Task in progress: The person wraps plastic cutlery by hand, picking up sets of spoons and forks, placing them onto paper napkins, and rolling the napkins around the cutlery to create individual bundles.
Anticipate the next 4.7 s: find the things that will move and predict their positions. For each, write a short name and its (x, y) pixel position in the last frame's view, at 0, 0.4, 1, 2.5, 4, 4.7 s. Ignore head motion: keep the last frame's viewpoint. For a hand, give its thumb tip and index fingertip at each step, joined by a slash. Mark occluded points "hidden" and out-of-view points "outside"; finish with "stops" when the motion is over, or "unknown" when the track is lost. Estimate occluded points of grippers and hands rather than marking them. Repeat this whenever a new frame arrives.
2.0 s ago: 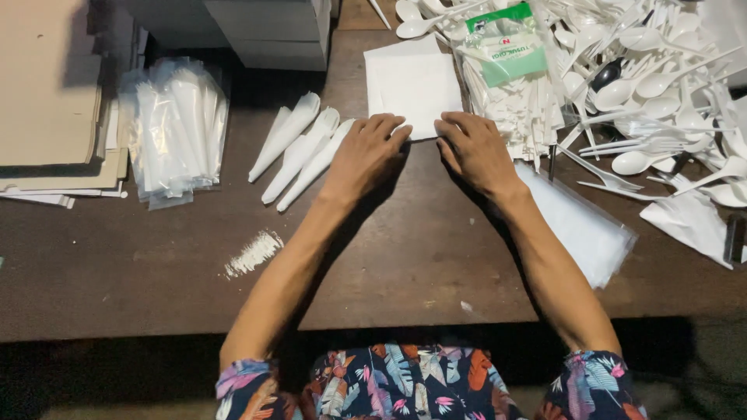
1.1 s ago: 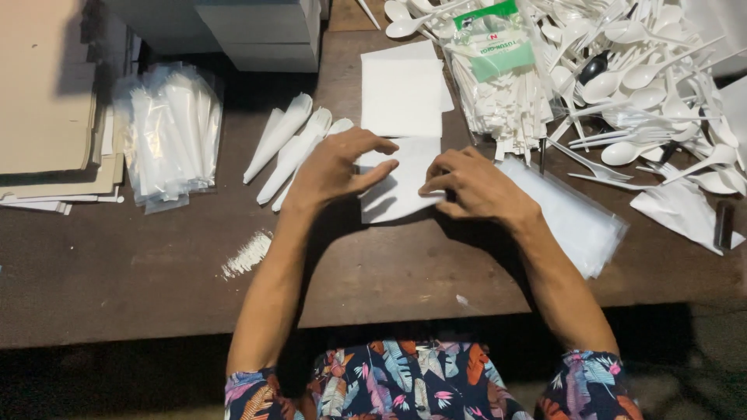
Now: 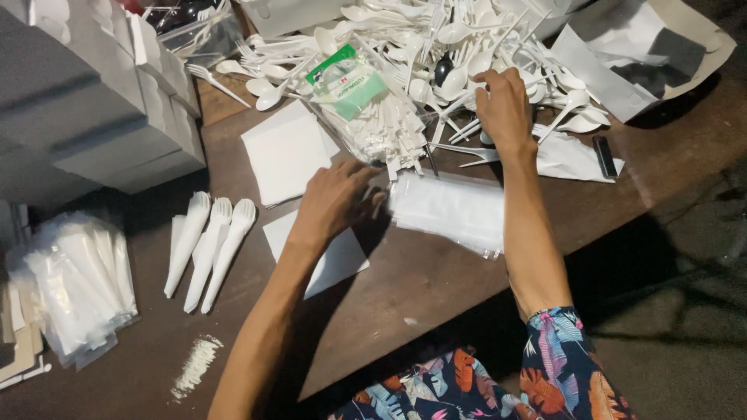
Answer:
white plastic fork: hidden hidden (495, 105) (384, 177) (482, 90) (494, 95)
left hand: (380, 194)/(378, 170) (457, 113)/(455, 102) (454, 95)/(451, 98) (375, 192)/(376, 183) (424, 135)/(426, 135) (450, 101)/(451, 89)
right hand: (481, 88)/(477, 77) (516, 92)/(505, 78) (501, 106)/(524, 72) (391, 122)/(398, 116) (500, 67)/(497, 65) (493, 108)/(506, 65)

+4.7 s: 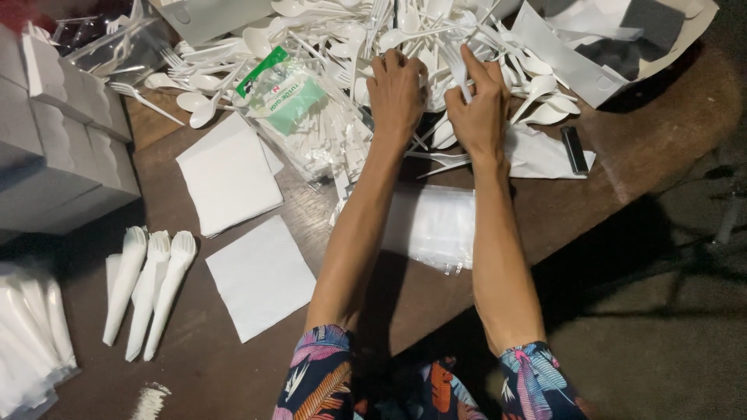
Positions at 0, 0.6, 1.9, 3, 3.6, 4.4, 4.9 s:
white plastic fork: (460, 77) (361, 98) (272, 272) (273, 268) (256, 269) hidden hidden
white plastic spoon: (393, 41) (339, 97) (259, 272) (264, 270) (246, 271) hidden hidden
left hand: (418, 86)/(418, 73) (350, 113)/(355, 121) (223, 266)/(217, 251) (224, 262)/(219, 249) (220, 264)/(217, 251) (260, 279)/(253, 278) (252, 279)/(238, 277)
right hand: (459, 91)/(468, 44) (371, 106)/(370, 90) (284, 229)/(294, 212) (268, 235)/(271, 197) (272, 277)/(250, 280) (258, 276)/(253, 258) (266, 265)/(277, 254)

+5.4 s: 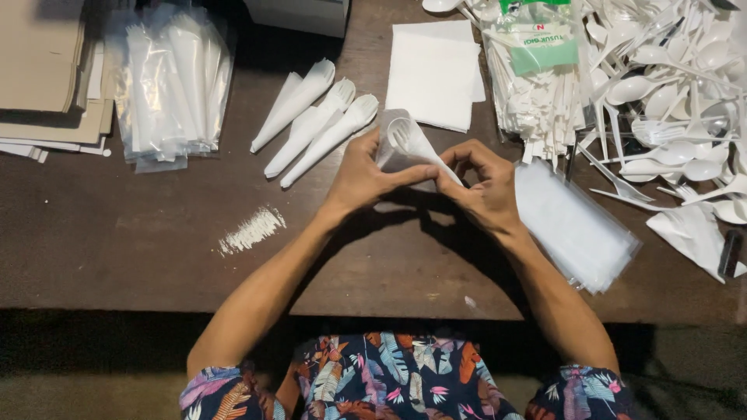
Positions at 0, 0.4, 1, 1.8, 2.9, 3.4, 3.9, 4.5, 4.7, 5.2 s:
white paper napkin: (414, 154) (418, 174) (435, 139) (450, 125) (423, 163) (409, 139) (410, 147) (426, 171) (428, 176) (411, 156)
white plastic fork: (414, 149) (420, 154) (449, 121) (459, 106) (405, 151) (383, 131) (393, 139) (415, 156) (419, 157) (400, 141)
white plastic spoon: (409, 140) (414, 145) (445, 111) (458, 96) (398, 144) (376, 124) (386, 132) (412, 148) (416, 150) (396, 133)
left hand: (437, 181)/(420, 152) (428, 180)/(421, 162) (434, 167)/(418, 160) (457, 199)/(435, 140) (437, 171)/(428, 154) (416, 136)/(394, 120) (426, 141)/(409, 132) (445, 170)/(422, 150) (450, 182)/(428, 153) (427, 154)/(401, 137)
right hand: (431, 171)/(441, 164) (436, 186)/(434, 175) (453, 148)/(458, 140) (459, 145)/(458, 142) (424, 186)/(426, 176) (434, 152)/(431, 158) (421, 169)/(432, 146) (448, 150)/(460, 115) (458, 142)/(465, 126) (428, 174)/(436, 154)

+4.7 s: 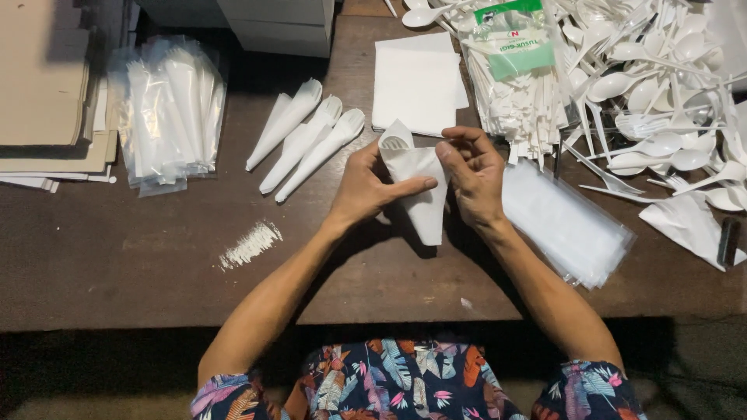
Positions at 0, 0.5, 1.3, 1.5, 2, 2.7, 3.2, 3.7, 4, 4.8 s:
white paper napkin: (414, 181) (397, 163) (396, 170) (407, 163) (408, 173) (359, 155) (339, 149) (334, 158) stops
white plastic fork: (404, 163) (384, 149) (395, 162) (407, 153) (414, 160) (370, 149) (351, 146) hidden hidden hidden
white plastic spoon: (400, 156) (379, 142) (394, 155) (406, 145) (417, 152) (374, 145) (356, 144) hidden hidden hidden
white paper napkin: hidden hidden hidden hidden hidden hidden (415, 83) (415, 83) (419, 91) (434, 97)
left hand: (433, 185)/(410, 159) (411, 159)/(385, 146) (423, 172)/(395, 147) (418, 166)/(398, 137) (416, 171)/(402, 149) (357, 168)/(350, 155) (340, 168)/(334, 161) (389, 139)/(394, 119) (385, 121)/(394, 121) (396, 71)/(396, 56)
right hand: (441, 147)/(447, 131) (413, 179)/(419, 159) (406, 198)/(402, 172) (408, 184)/(406, 162) (418, 161)/(414, 153) (365, 157)/(381, 143) (379, 136)/(391, 113) (434, 131)/(428, 121) (435, 131)/(434, 121) (484, 96)/(481, 88)

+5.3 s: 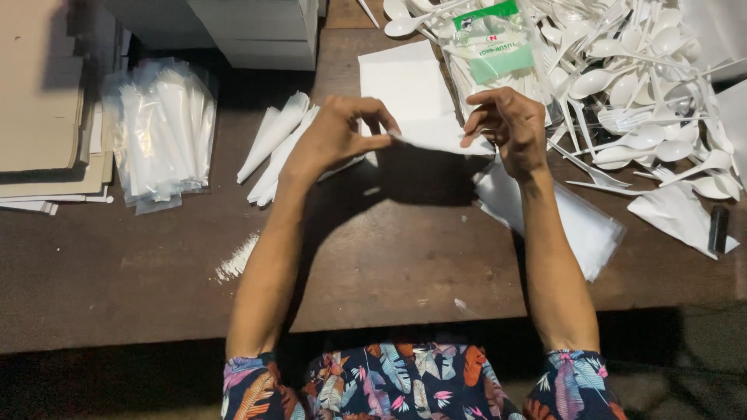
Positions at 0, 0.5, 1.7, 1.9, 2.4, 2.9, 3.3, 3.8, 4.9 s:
white paper napkin: (434, 138) (419, 197) (385, 169) (362, 190) (381, 213) (417, 215) (433, 219) (407, 219) (446, 219)
white paper napkin: (434, 139) (421, 195) (409, 116) (404, 99) (370, 105) (370, 105) hidden hidden hidden
white paper napkin: (434, 140) (422, 198) (424, 202) (424, 202) (431, 221) (412, 112) (394, 95) (414, 95) (414, 95)
left hand: (394, 143)/(395, 134) (403, 210)/(394, 184) (366, 163)/(372, 158) (356, 167)/(363, 165) (369, 200)/(385, 198) (388, 193)/(391, 159) (431, 252)/(410, 205) (408, 257)/(400, 184) (446, 258)/(428, 165)
right hand: (502, 91)/(471, 98) (427, 151)/(429, 129) (442, 74)/(448, 73) (423, 58)/(433, 38) (430, 182)/(419, 171) (427, 81)/(429, 70) (412, 92)/(417, 65) (405, 195)/(396, 161) (477, 208)/(478, 167)

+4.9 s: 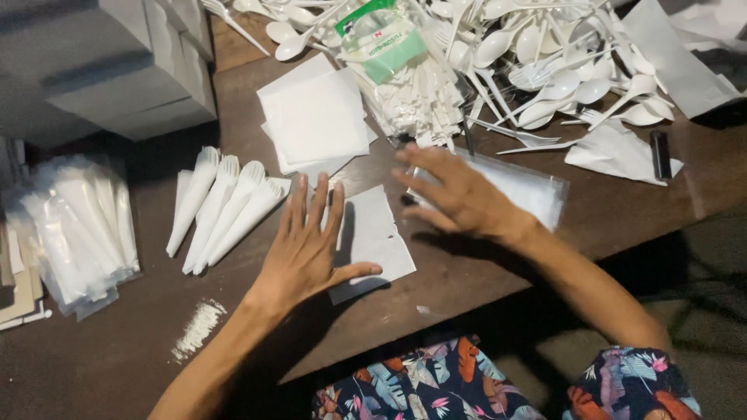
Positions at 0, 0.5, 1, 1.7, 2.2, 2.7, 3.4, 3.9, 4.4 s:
white plastic spoon: hidden (496, 45) (579, 29) (613, 19) (620, 22) (602, 28) (585, 28) (599, 14) (528, 5)
left hand: (382, 273)/(339, 185) (464, 41)/(472, 43) (479, 38)/(489, 19) (525, 45)/(513, 15) outside outside outside outside outside
right hand: (402, 212)/(390, 172) (523, 69)/(504, 26) (585, 19)/(585, 4) (603, 13)/(615, 1) (621, 17)/(629, 5) (601, 22)/(615, 7) (594, 35)/(595, 9) (593, 45)/outside (534, 28)/outside

